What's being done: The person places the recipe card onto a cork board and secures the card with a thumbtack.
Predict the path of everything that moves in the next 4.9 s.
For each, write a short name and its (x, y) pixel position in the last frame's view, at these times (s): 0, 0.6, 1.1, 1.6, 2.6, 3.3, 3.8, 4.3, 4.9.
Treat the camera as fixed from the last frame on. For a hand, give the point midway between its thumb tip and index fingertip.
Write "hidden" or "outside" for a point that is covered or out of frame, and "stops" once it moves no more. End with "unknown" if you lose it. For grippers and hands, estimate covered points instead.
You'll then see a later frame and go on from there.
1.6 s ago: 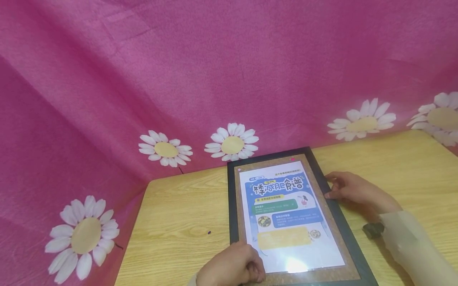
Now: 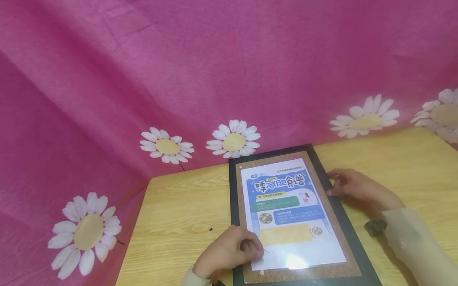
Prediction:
blue thumbtack: (210, 230) (210, 230) (210, 230) (211, 230) hidden hidden (225, 217) (281, 229) (334, 243)
left hand: (261, 249) (222, 216) (211, 225) (212, 227) (217, 227) (214, 223) (230, 215) (279, 228) (330, 238)

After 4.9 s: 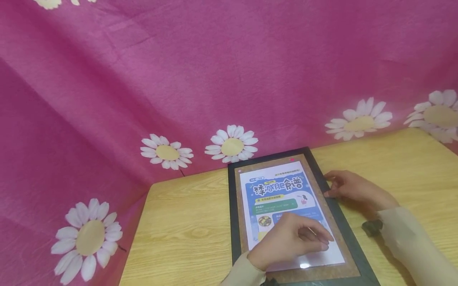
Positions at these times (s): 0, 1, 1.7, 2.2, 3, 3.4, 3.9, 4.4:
blue thumbtack: (331, 242) hidden hidden hidden (343, 265) stops
left hand: (328, 238) (344, 263) (343, 261) (344, 261) (340, 261) (341, 260) (334, 240) (305, 203)

